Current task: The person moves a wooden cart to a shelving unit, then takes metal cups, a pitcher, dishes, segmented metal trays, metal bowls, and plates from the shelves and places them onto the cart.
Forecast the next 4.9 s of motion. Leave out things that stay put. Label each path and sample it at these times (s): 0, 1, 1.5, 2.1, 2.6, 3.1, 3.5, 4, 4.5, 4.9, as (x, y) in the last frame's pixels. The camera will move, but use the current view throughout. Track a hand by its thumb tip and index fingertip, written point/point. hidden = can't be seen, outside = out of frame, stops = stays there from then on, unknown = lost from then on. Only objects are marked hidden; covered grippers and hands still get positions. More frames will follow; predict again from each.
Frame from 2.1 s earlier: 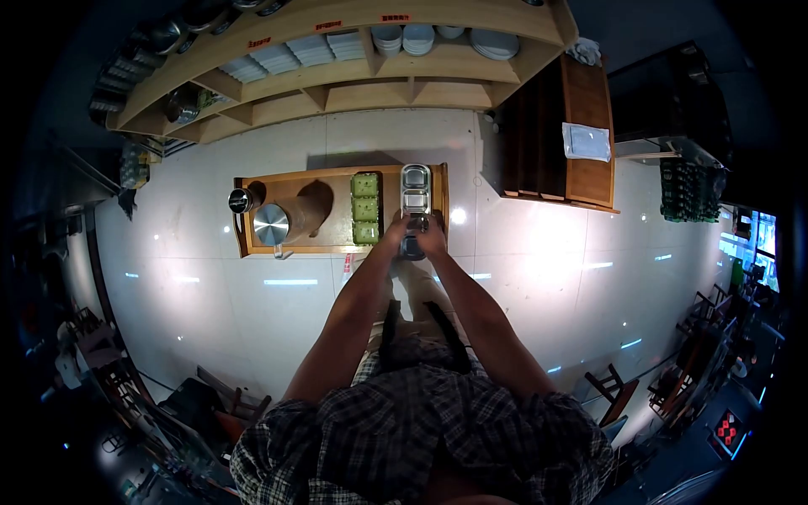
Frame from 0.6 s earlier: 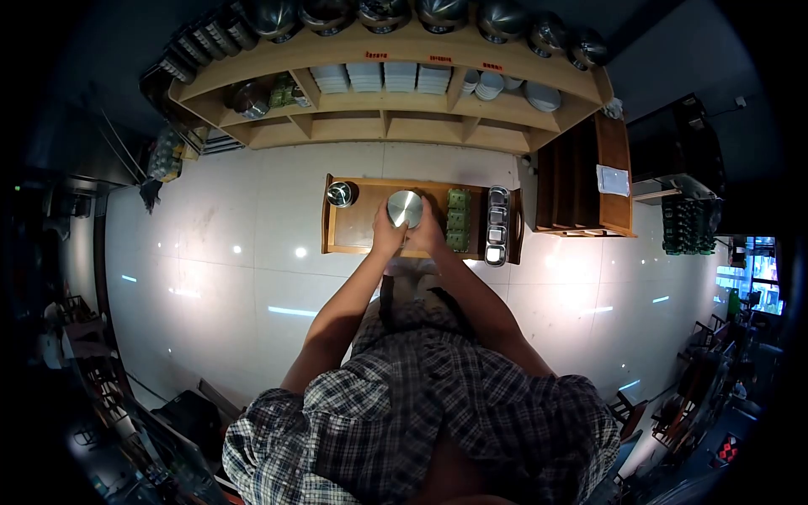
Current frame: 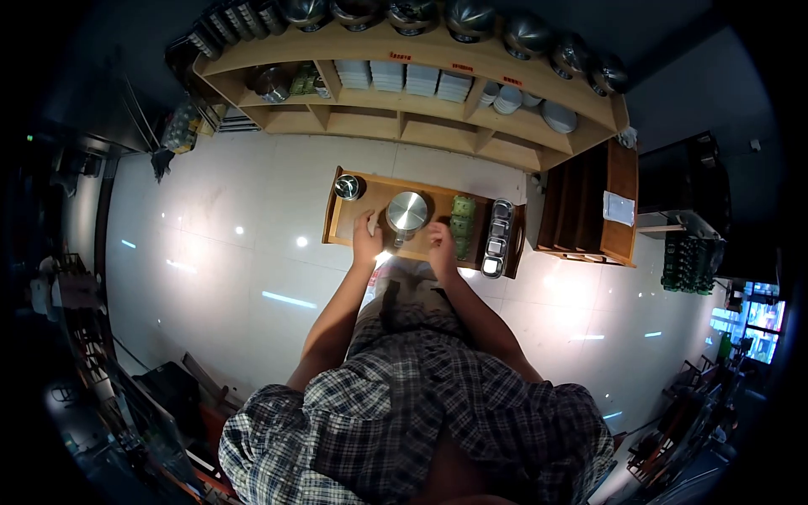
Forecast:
round metal plate: (274, 81) (274, 81) (274, 81) (274, 81) (274, 81) (271, 85) (271, 86) (247, 91) (221, 116) (221, 123)
left hand: (377, 227)/(371, 211) (254, 269)/(258, 266) (222, 249)/(225, 245) (209, 147)/(208, 131) (232, 121)/(233, 108) (236, 121)/(238, 109) (240, 121)/(242, 108) (229, 114)/(231, 98) (217, 125)/(220, 118) (216, 131)/(219, 125)
right hand: (432, 242)/(431, 224) (331, 261)/(324, 263) (298, 233)/(292, 236) (254, 127)/(259, 112) (264, 96)/(263, 85) (267, 95)/(268, 92) (271, 93)/(272, 90) (248, 104)/(248, 101) (263, 89)/(263, 84) (268, 95)/(268, 93)

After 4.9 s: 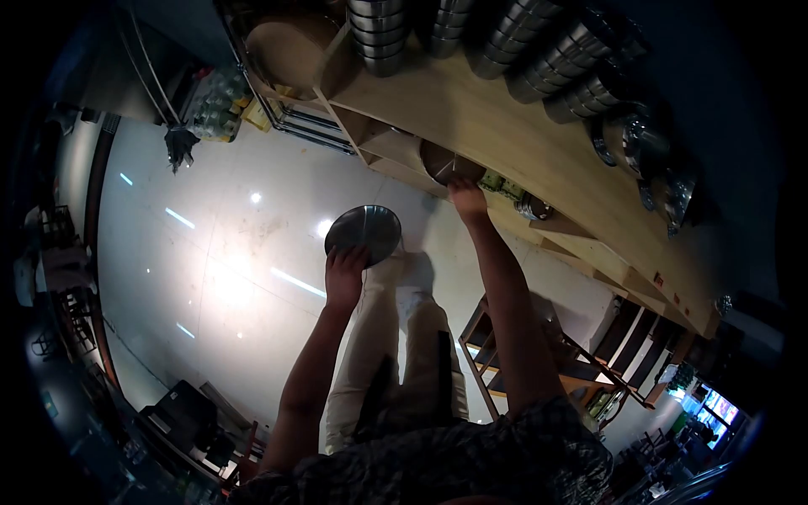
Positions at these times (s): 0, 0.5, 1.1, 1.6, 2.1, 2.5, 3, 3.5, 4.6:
round metal plate: (364, 236) (378, 241) (406, 337) (453, 458) outside outside outside (499, 492) (511, 418)
round metal plate: (449, 163) (452, 164) (466, 317) (466, 454) outside outside outside (500, 492) (511, 418)
left hand: (359, 264)/(366, 249) (371, 269)/(381, 253) (415, 360)/(421, 346) (420, 458)/(427, 455) outside outside outside (478, 497)/(483, 492) (493, 418)/(495, 412)
right hand: (453, 191)/(452, 183) (454, 185)/(455, 181) (471, 347)/(471, 343) (470, 474)/(469, 469) (461, 496)/(454, 488) outside/(490, 502) (519, 498)/(515, 494) (508, 485)/(507, 482) (525, 421)/(523, 417)

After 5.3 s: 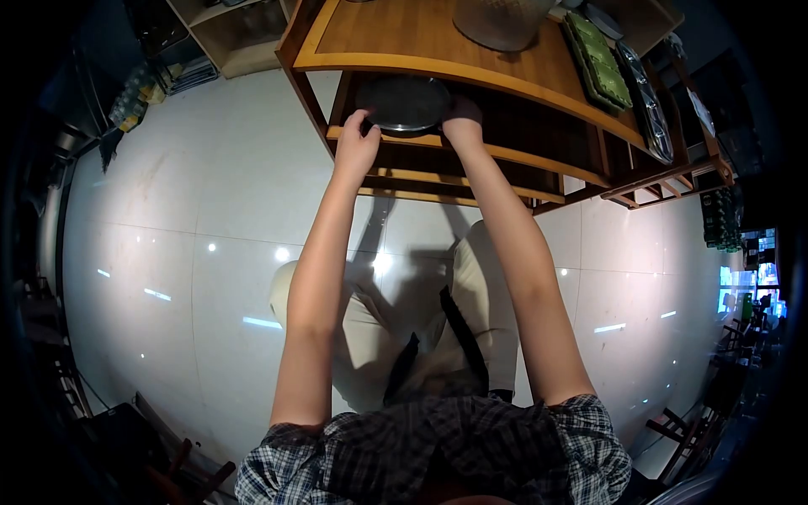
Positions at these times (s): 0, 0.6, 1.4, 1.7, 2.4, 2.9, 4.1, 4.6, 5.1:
left hand: (373, 126)/(369, 113) (400, 146)/(397, 127) (397, 151)/(399, 130) (398, 150)/(399, 127) (362, 155)/(377, 129) unknown
right hand: (441, 104)/(442, 110) (415, 132)/(422, 133) (430, 124)/(431, 113) (422, 134)/(424, 128) (404, 162)/(400, 131) (746, 206)/(735, 161) (777, 220)/(774, 211) (769, 202)/(766, 189) (704, 120)/(692, 111)

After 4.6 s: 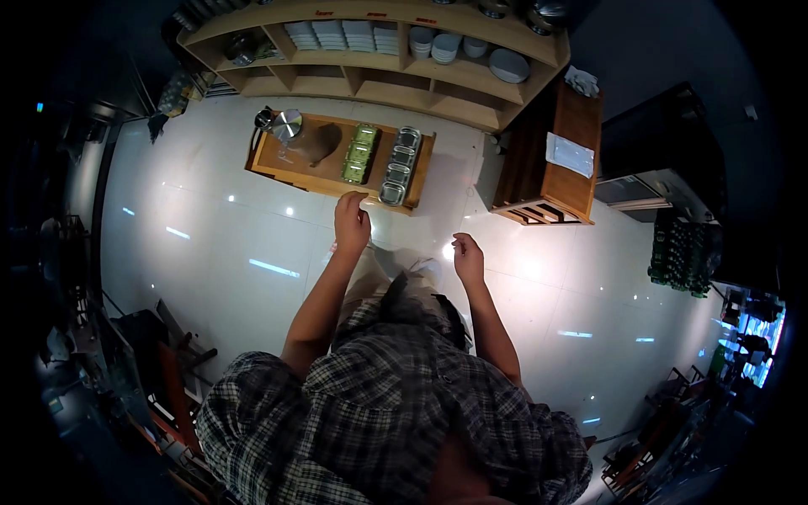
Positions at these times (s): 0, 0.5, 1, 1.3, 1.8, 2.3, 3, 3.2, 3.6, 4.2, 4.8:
stack of metal cups: (265, 120) (265, 120) (265, 120) (269, 121) (252, 181) (298, 220) (339, 187) (342, 178) (348, 167) hidden hidden
left hand: (361, 213)/(368, 196) (253, 148)/(248, 132) (263, 129)/(264, 123) (260, 127)/(263, 123) (249, 189)/(246, 188) (293, 231)/(292, 221) (305, 201)/(300, 191) (302, 199)/(298, 190) (305, 197)/(301, 186) (312, 217)/(313, 207) (324, 261)/(329, 249)
right hand: (459, 244)/(457, 235) (321, 206)/(321, 202) (254, 178)/(254, 176) (259, 184)/(259, 182) (258, 197)/(259, 173) (301, 232)/(307, 210) (328, 198)/(343, 186) (331, 186)/(345, 177) (337, 173)/(349, 165) (332, 223)/(331, 216) (398, 313)/(406, 303)

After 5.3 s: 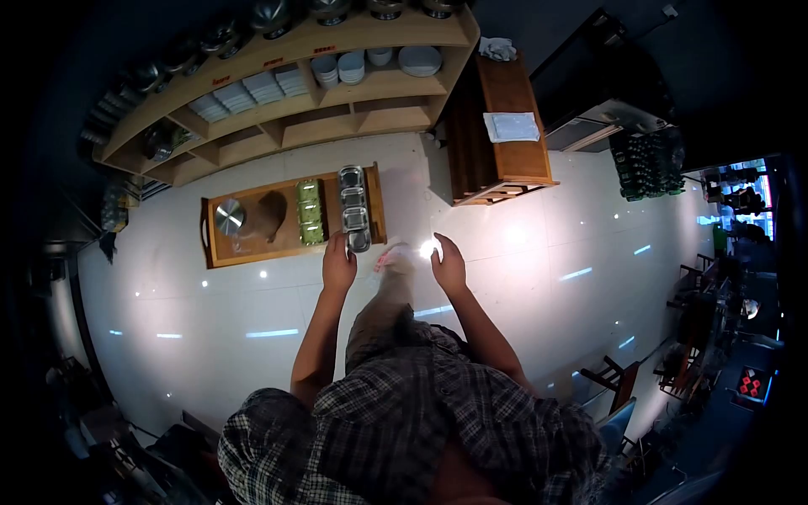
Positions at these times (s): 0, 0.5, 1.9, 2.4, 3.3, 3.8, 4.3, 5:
round white plate: (419, 59) (419, 59) (420, 59) (416, 67) (391, 89) stops
round white plate: hidden hidden hidden (423, 69) (423, 69) (419, 67) (406, 78) (401, 85)
left hand: (349, 247)/(347, 229) (382, 171)/(384, 159) (404, 101)/(404, 90) (402, 97)/(400, 84) (393, 102)/(395, 96) (391, 101)/(391, 85) (395, 100)/(398, 85) (397, 101)/(398, 95)
right hand: (436, 247)/(438, 232) (480, 175)/(480, 160) (419, 75)/(419, 72) (422, 83)/(419, 80) (415, 81)/(415, 77) (426, 72)/(424, 68) (413, 90)/(410, 86) (408, 100)/(404, 97)

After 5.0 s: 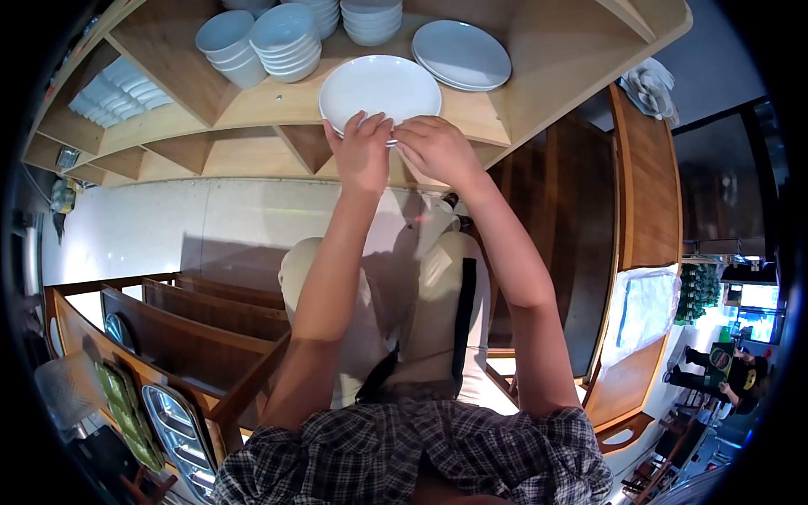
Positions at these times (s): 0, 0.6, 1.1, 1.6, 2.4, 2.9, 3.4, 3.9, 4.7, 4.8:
round white plate: (380, 106) (377, 101) (376, 102) hidden hidden hidden hidden outside (212, 447) (211, 446)
round white plate: (380, 97) (366, 90) (364, 26) hidden hidden hidden hidden hidden (188, 498) (188, 499)
left hand: (382, 140)/(387, 124) (372, 138)/(377, 115) (348, 153)/(350, 121) unknown
right hand: (409, 147)/(401, 135) (402, 135)/(392, 119) (398, 154)/(384, 134) unknown

